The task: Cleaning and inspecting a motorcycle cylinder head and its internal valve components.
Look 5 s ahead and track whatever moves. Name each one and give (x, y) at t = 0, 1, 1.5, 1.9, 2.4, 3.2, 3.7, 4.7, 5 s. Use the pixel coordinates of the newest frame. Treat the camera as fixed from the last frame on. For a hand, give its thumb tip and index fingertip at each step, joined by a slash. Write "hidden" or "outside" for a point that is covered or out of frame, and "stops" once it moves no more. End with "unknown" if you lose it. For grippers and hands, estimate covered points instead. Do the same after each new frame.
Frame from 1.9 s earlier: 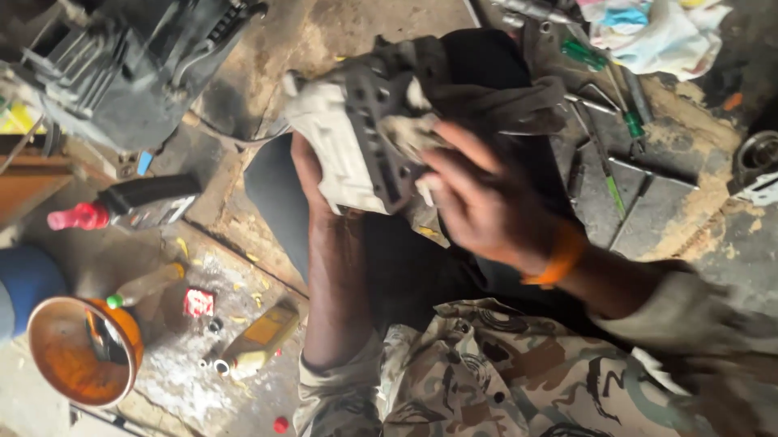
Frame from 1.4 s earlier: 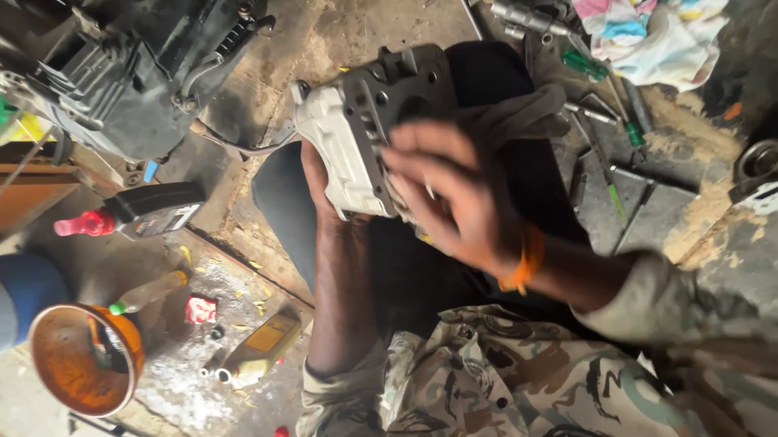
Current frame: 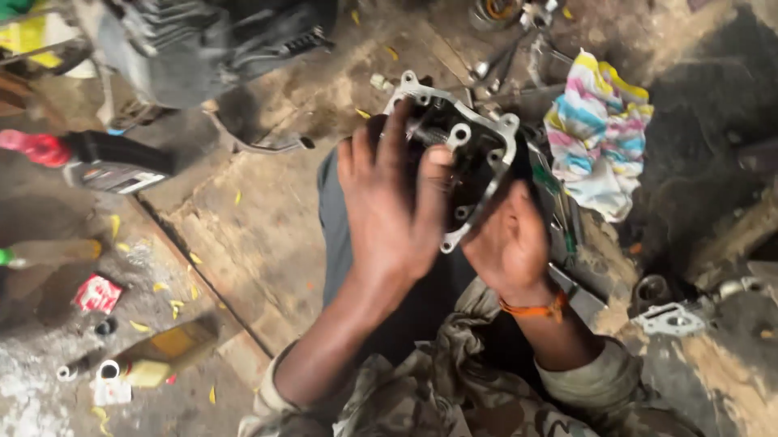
metal motorcycle cylinder head: (447, 158) (467, 166) (459, 169) (450, 168) (444, 167) (454, 166) (425, 153) stops
left hand: (453, 166)/(400, 117) (431, 207)/(399, 161) (438, 216)/(419, 200) (428, 214)/(410, 204) (421, 212)/(410, 204) (417, 196)/(406, 180) (388, 162)/(376, 130) (389, 163)/(381, 133) (389, 161)/(381, 135)
right hand: (521, 186)/(473, 151) (517, 200)/(503, 180) (524, 119)/(527, 105) (459, 123)/(453, 113) (452, 125)/(444, 112) (490, 123)/(486, 121) (468, 133)/(470, 113) (468, 142)/(471, 126) (472, 140)/(475, 125)

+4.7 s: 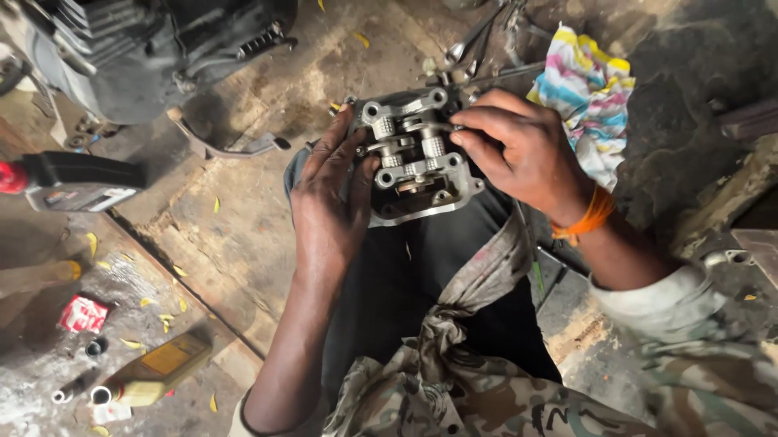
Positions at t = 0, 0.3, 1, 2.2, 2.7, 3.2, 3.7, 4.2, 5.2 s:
metal motorcycle cylinder head: (413, 155) (415, 155) (406, 156) (426, 165) (423, 169) (417, 166) stops
left hand: (374, 163)/(364, 131) (374, 161)/(364, 134) (364, 164)/(358, 138) (451, 196)/(424, 108) (452, 190)/(415, 108) (448, 190)/(404, 109) (448, 189)/(406, 104) (451, 190)/(408, 106) (446, 190)/(406, 116)
right hand: (458, 138)/(461, 120) (462, 136)/(465, 120) (453, 143)/(455, 126) (465, 162)/(465, 143) (463, 159)/(463, 137) (453, 154)/(456, 136) (451, 153)/(458, 134) (451, 156)/(456, 138) (450, 160)/(455, 142)

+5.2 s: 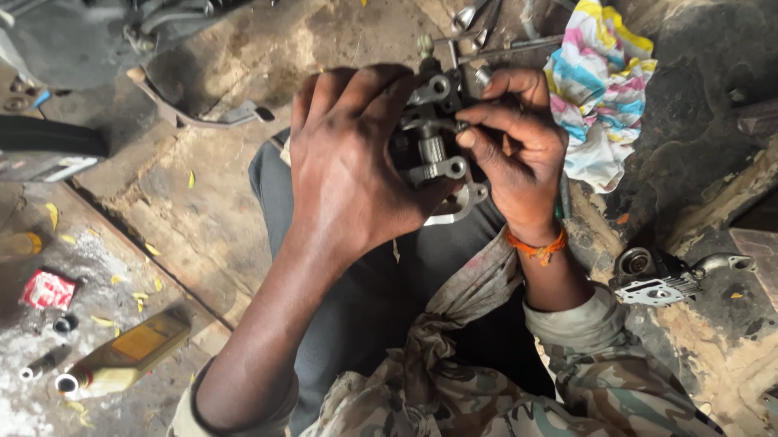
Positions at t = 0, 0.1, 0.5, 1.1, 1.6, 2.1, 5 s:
metal motorcycle cylinder head: (418, 146) (419, 149) (419, 148) (420, 148) (420, 146) (418, 147) (436, 113)
left hand: (449, 178)/(409, 87) (452, 176)/(408, 83) (452, 182)/(412, 78) (454, 177)/(412, 81) (452, 180)/(413, 78) (453, 179)/(411, 78) (483, 167)/(452, 106)
right hand: (456, 142)/(462, 121) (458, 143)/(467, 120) (465, 139)/(475, 121) (461, 136)/(473, 123) (460, 133)/(472, 121) (457, 129)/(470, 119) (467, 96)/(476, 88)

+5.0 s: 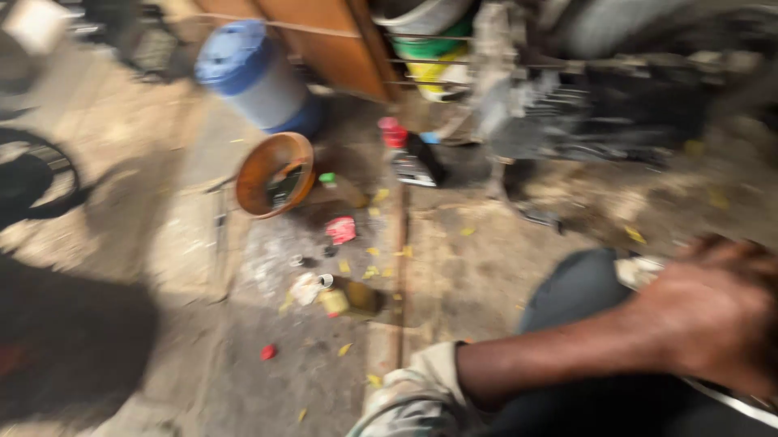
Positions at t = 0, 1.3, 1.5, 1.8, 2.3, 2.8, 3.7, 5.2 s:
metal motorcycle cylinder head: (717, 316) (729, 314) (727, 316) (730, 316) (726, 309) (746, 314) (751, 318) (755, 317)
left hand: outside (750, 358)/(773, 270) (748, 358)/(773, 273) (747, 358)/(772, 273) (748, 359)/(764, 269) (674, 286)/(689, 264) (696, 285)/(706, 267) (695, 283)/(701, 268)
right hand: (750, 330)/(767, 331) (777, 338)/outside (775, 339)/outside (777, 339)/outside (776, 335)/outside outside (777, 346)/outside (773, 358)/outside

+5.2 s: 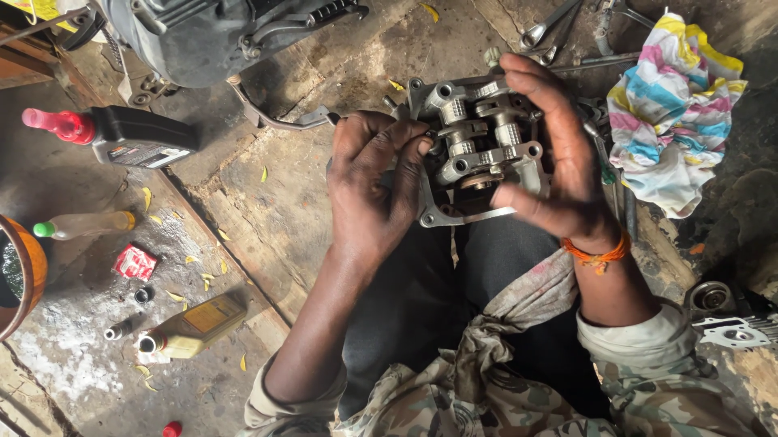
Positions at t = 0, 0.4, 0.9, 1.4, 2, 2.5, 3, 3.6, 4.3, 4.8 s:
metal motorcycle cylinder head: (479, 151) (488, 156) (492, 153) (484, 143) (472, 127) (467, 130) (466, 128) (467, 128) (467, 129) (459, 127)
left hand: (426, 143)/(420, 126) (427, 151)/(422, 138) (419, 147)/(421, 129) (419, 117)/(417, 99) (403, 89)/(407, 76) (410, 91)/(406, 73) (407, 87)/(408, 74) stops
right hand: (506, 185)/(516, 76) (489, 206)/(533, 106) (572, 134)/(587, 95) (545, 105)/(553, 94) (529, 85)/(534, 66) (551, 115)/(537, 81) (525, 132)/(535, 68) (525, 134)/(538, 68) (509, 137)/(550, 68) (436, 177)/(453, 119)

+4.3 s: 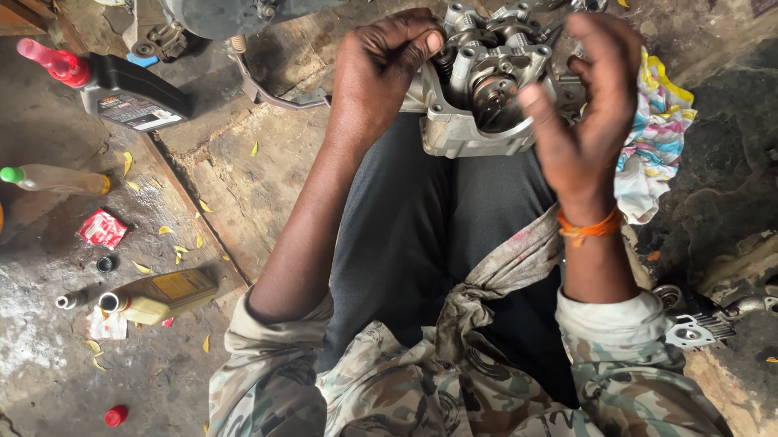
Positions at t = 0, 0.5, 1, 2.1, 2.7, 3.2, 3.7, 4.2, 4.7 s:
left hand: (440, 38)/(444, 33) (439, 37)/(440, 31) (438, 35)/(439, 29) (439, 34)/(439, 35) (439, 34)/(438, 32) (438, 35)/(436, 31) (439, 36)/(438, 33) (433, 41)/(434, 29) (469, 70)/(472, 48)
right hand: (530, 87)/(571, 27) (463, 117)/(486, 60) (437, 135)/(455, 83) (434, 134)/(454, 84) (436, 134)/(455, 84) (437, 133)/(454, 83) (437, 135)/(453, 83) (424, 146)/(447, 81) (488, 170)/(497, 151)

